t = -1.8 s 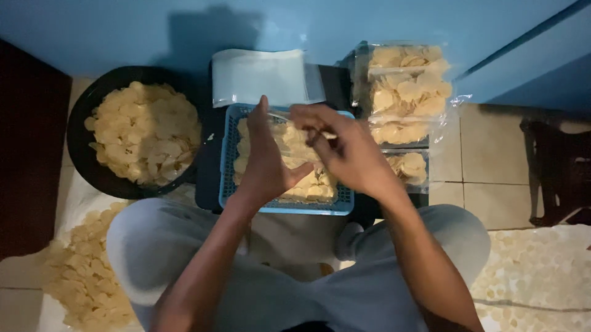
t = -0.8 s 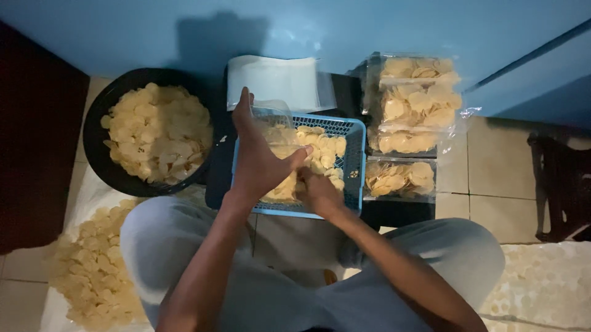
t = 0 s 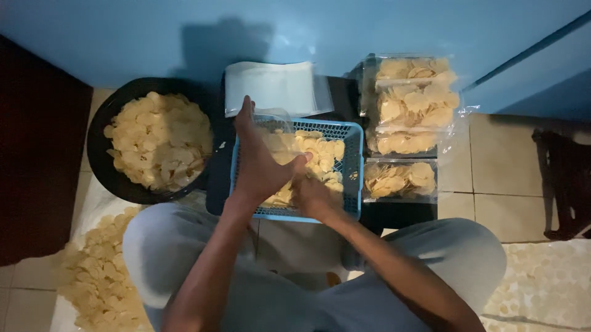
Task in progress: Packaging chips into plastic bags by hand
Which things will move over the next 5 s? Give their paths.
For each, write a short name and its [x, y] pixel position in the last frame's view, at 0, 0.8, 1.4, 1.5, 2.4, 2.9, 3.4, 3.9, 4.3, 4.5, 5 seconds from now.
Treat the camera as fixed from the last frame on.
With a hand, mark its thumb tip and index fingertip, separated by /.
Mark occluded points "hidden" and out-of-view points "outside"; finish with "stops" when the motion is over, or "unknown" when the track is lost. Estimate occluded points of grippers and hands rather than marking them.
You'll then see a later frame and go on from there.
clear plastic bag: [276, 139] [298, 152] [299, 152] [298, 152] [276, 138] [254, 127] [271, 139] [298, 150] [308, 156] stops
handful of yellow chips: hidden [324, 136] [305, 145] [303, 148] hidden hidden hidden hidden hidden hidden hidden
handful of yellow chips: hidden hidden hidden hidden hidden hidden hidden [333, 158] [326, 119] [309, 135] hidden
left hand: [310, 157]/[248, 99] [324, 172]/[278, 108] [323, 172]/[279, 109] [324, 173]/[278, 111] [305, 146]/[249, 101] [298, 144]/[216, 94] [306, 155]/[234, 98] [326, 174]/[271, 112] [332, 174]/[288, 113] [329, 177]/[284, 114] [328, 178]/[273, 113]
right hand: [289, 196]/[293, 191] [317, 141]/[321, 131] [313, 147]/[310, 131] [317, 148]/[306, 131] [312, 141]/[324, 141] [326, 199]/[335, 189] [316, 210]/[315, 191] [341, 166]/[349, 169] [330, 129]/[337, 116] [330, 133]/[328, 115] [333, 131]/[316, 129]

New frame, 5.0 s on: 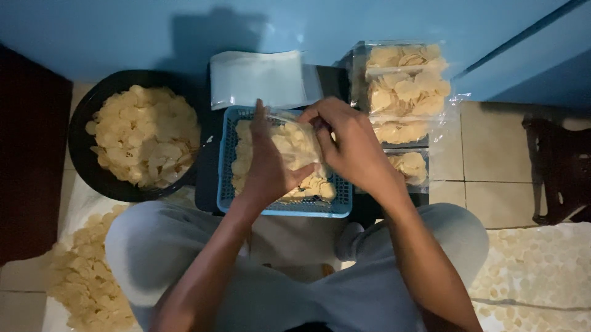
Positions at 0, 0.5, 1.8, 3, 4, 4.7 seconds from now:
clear plastic bag: [294, 143] [258, 129] [289, 128] [299, 152] [299, 158] [301, 157]
left hand: [317, 169]/[258, 103] [298, 140]/[216, 90] [232, 108]/[247, 121] [245, 117]/[260, 132] [250, 117]/[263, 139] [251, 121]/[268, 141]
right hand: [319, 120]/[302, 118] [335, 100]/[319, 100] [375, 108]/[360, 96] [308, 171]/[303, 144] [291, 177]/[290, 171] [294, 179]/[283, 167]

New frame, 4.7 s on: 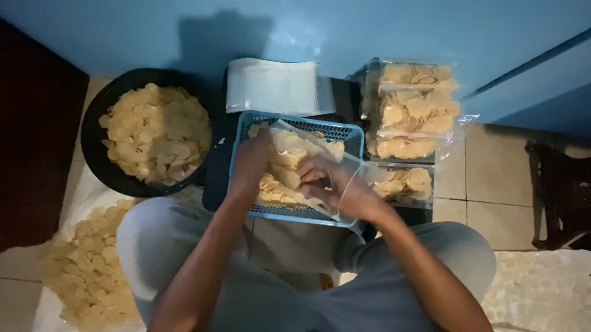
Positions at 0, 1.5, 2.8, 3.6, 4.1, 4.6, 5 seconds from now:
clear plastic bag: [312, 166] [313, 165] [314, 145] [264, 106] [283, 137] [315, 148] [316, 150]
handful of yellow chips: hidden hidden hidden hidden [316, 140] [329, 142] hidden
left hand: [267, 127]/[280, 148] [271, 117]/[279, 137] [312, 169]/[312, 96] [286, 142]/[245, 70] [301, 167]/[271, 95] [320, 178]/[306, 103] [324, 177]/[312, 107]
right hand: [304, 187]/[295, 174] [333, 187]/[300, 179] [347, 166]/[318, 157] [285, 174]/[278, 168] [327, 151]/[325, 144] [343, 155]/[341, 147] [327, 148]/[321, 134]

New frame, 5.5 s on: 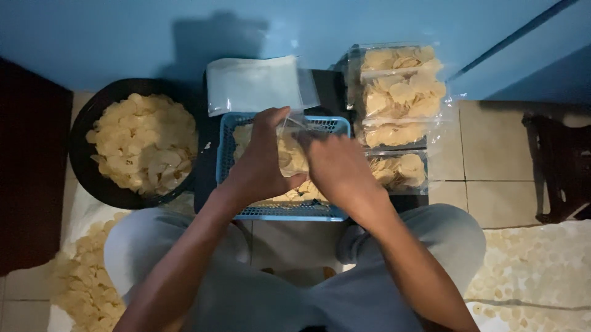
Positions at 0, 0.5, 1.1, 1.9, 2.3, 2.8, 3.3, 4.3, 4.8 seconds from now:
clear plastic bag: [292, 149] [292, 146] [251, 108] [258, 119] [279, 134] [293, 146] [299, 151] [298, 150] [301, 146]
left hand: [306, 175]/[286, 104] [306, 170]/[283, 103] [278, 129]/[225, 74] [288, 134]/[229, 74] [295, 154]/[260, 89] [306, 173]/[274, 105] [307, 178]/[281, 113] [312, 176]/[293, 113] [316, 182]/[295, 117]
right hand: [315, 158]/[317, 169] [285, 154]/[274, 131] [313, 151]/[302, 145] [323, 170]/[313, 170] [305, 172]/[316, 149] [312, 178]/[317, 171] [346, 128]/[350, 124] [307, 156]/[304, 143] [300, 168]/[302, 144]

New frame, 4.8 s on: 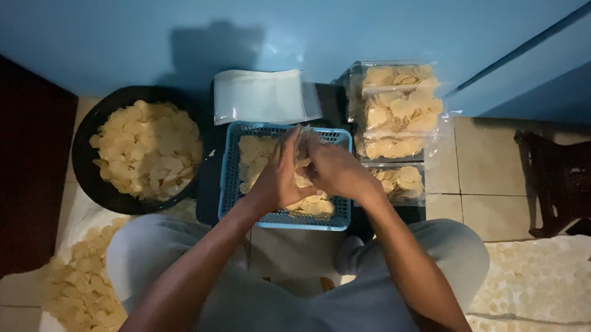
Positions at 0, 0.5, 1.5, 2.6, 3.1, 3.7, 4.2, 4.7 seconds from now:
clear plastic bag: [306, 155] [309, 151] [274, 127] [305, 154] [304, 153] [308, 156] stops
handful of yellow chips: hidden hidden hidden [307, 129] [301, 142] hidden hidden hidden
left hand: [319, 190]/[301, 127] [315, 183]/[297, 123] [296, 155]/[253, 97] [311, 179]/[292, 112] [309, 179]/[290, 116] [311, 183]/[296, 119] [313, 186]/[300, 124] [312, 185]/[301, 126]
right hand: [304, 176]/[307, 153] [308, 170]/[302, 174] [312, 166]/[319, 168] [314, 137]/[321, 127] [310, 146]/[312, 141] [311, 152]/[312, 149] [311, 147]/[317, 148] [302, 147]/[313, 152]

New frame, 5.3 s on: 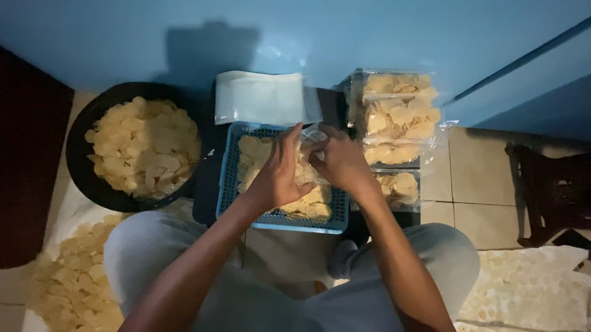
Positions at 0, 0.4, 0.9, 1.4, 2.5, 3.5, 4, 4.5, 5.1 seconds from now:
clear plastic bag: [309, 155] [286, 128] [280, 128] [276, 126] [311, 155] [308, 160] [301, 153] [303, 148] [293, 157]
left hand: [313, 184]/[301, 122] [304, 155]/[259, 98] [304, 152]/[253, 92] [300, 149]/[246, 91] [314, 179]/[298, 117] [312, 183]/[302, 125] [309, 172]/[286, 113] [315, 175]/[279, 110] [304, 182]/[277, 125]
right hand: [309, 154]/[311, 155] [338, 131]/[337, 133] [312, 186]/[313, 181] [297, 168]/[301, 158] [326, 144]/[339, 136] [303, 160]/[290, 157] [327, 147]/[314, 146] [314, 186]/[319, 178] [318, 176]/[321, 173]

